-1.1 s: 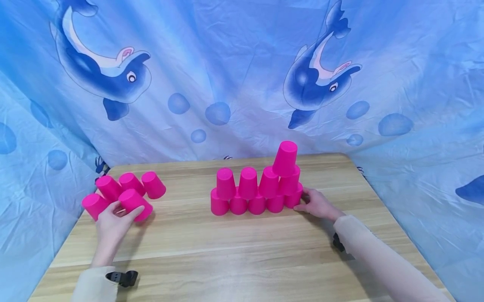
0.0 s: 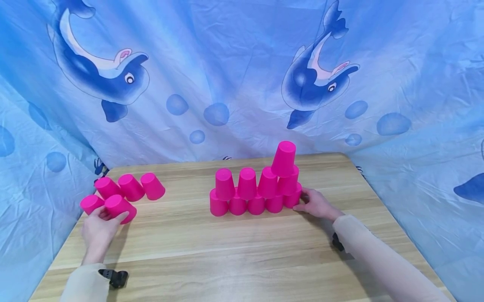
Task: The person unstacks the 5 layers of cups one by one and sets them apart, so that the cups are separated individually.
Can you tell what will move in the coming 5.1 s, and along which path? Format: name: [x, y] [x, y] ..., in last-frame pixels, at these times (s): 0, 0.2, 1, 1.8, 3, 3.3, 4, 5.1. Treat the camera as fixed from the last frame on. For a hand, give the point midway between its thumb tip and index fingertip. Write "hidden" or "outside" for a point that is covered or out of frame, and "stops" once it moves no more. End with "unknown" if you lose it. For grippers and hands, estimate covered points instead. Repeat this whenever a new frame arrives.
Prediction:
pink plastic cup: [284, 158] [284, 158] [284, 158] [284, 158] [253, 147] [218, 145] [175, 173] [149, 205]
left hand: [109, 212] [109, 211] [141, 174] [264, 160] [250, 146] [215, 144] [170, 173] [140, 208]

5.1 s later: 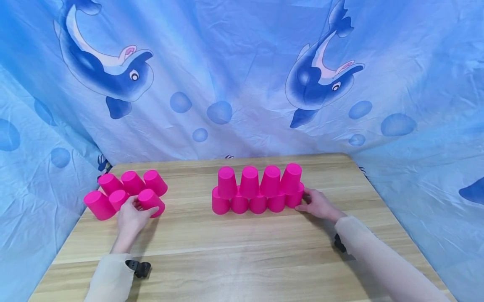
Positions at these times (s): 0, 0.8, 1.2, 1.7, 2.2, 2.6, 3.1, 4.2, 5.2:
pink plastic cup: [228, 182] [228, 182] [228, 182] [228, 182] [228, 182] [226, 180] [222, 181] [158, 194] [93, 221]
left hand: [142, 205] [138, 204] [139, 204] [148, 178] [209, 178] [221, 180] [219, 180] [151, 192] [86, 218]

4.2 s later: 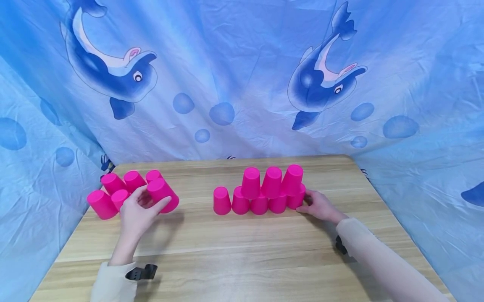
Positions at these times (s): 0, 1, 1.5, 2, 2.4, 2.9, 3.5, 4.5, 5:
pink plastic cup: [162, 195] [97, 221] [83, 233] [78, 236] [78, 234] stops
left hand: [154, 193] [90, 218] [74, 228] [70, 229] [74, 230] [75, 230] [74, 230] [148, 188] [238, 185]

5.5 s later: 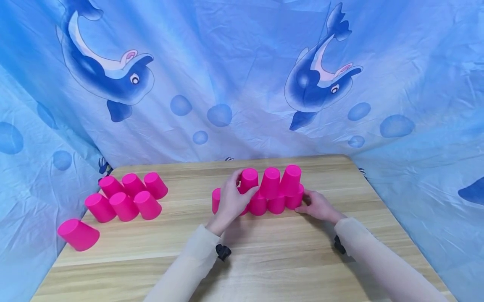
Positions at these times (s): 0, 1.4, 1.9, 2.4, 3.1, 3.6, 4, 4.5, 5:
pink plastic cup: [250, 182] [190, 186] [165, 208] [139, 222] [117, 231] [110, 231] stops
left hand: [248, 180] [184, 181] [157, 203] [127, 217] [104, 227] [98, 229] [93, 228] [92, 219] [171, 189]

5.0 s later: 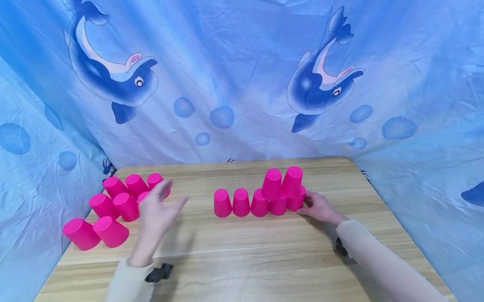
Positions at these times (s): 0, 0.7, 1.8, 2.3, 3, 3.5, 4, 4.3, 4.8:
pink plastic cup: [271, 184] [271, 184] [257, 180] [235, 179] [193, 202] [165, 219] [148, 227] stops
left hand: [174, 190] [263, 182] [254, 180] [231, 179] [188, 201] [158, 217] [140, 227] [136, 228] [135, 222]

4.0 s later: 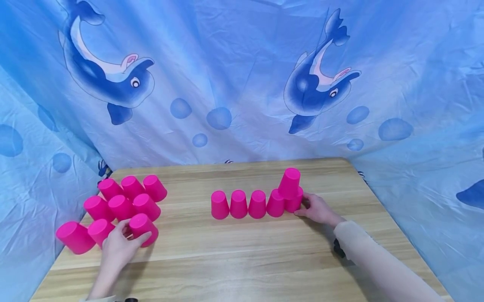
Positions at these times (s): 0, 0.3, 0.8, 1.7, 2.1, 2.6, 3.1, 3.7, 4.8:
pink plastic cup: [289, 184] [289, 184] [289, 184] [289, 184] [289, 184] [289, 184] [291, 183] [273, 174] [187, 181]
left hand: [136, 229] [132, 231] [131, 224] [208, 188] [247, 182] [282, 183] [290, 182] [271, 171] [180, 178]

